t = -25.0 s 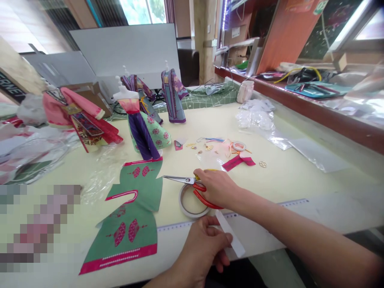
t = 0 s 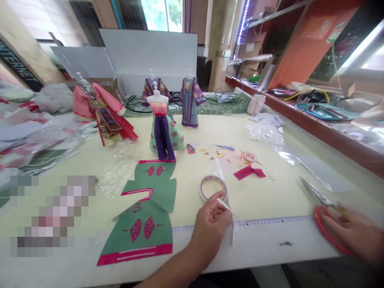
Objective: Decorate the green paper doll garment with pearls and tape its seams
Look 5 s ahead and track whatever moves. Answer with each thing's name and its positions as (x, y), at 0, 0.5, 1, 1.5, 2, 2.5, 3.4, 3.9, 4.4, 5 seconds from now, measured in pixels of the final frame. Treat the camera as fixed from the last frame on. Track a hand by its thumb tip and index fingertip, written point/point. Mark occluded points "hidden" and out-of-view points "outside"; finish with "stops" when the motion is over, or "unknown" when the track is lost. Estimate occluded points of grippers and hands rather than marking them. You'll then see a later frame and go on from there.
roll of white tape: (213, 190) (213, 190) (213, 190) (215, 187) (221, 184) stops
green paper doll garment with pink trim: (146, 210) (146, 210) (146, 210) (146, 210) (146, 210) (142, 214) (140, 209) (140, 209) (155, 206) (158, 223)
white tape strip: (225, 206) (192, 265) (148, 268) (151, 266) (139, 268) (97, 228) (124, 196) (127, 192) (130, 208) (135, 229)
left hand: (233, 211)/(233, 217) (195, 271)/(196, 280) (142, 271)/(148, 277) (146, 272)/(158, 270) (133, 272)/(148, 255) (99, 230)/(110, 222) (126, 193)/(131, 197) (129, 190)/(128, 197) unknown

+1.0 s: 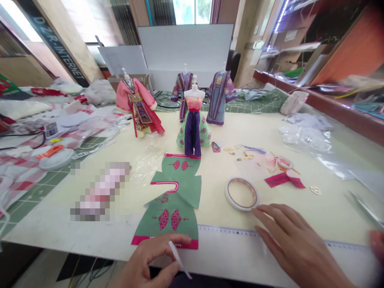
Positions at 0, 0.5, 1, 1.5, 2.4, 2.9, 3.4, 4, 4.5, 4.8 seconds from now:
roll of white tape: (241, 194) (244, 190) (253, 188) stops
green paper doll garment with pink trim: (174, 198) (174, 198) (174, 198) (171, 205) (171, 200) (171, 200) (182, 200) (188, 217) (184, 219) (194, 227)
white tape strip: (179, 259) (181, 257) (172, 257) (136, 211) (158, 186) (160, 182) (163, 197) (167, 218) (183, 220) (189, 218)
left hand: (174, 260)/(180, 267) (176, 262)/(188, 263) (166, 259)/(179, 246) (139, 213)/(146, 208) (160, 183)/(163, 187) (161, 180)/(160, 187) unknown
right hand: (264, 227)/(256, 211) (256, 205)/(241, 199) (239, 214)/(231, 207) (190, 198)/(187, 198) (190, 191)/(186, 190) (196, 187)/(192, 186) (204, 221)/(202, 225) (197, 202)/(195, 204) (192, 193)/(188, 196) (191, 184)/(182, 182)

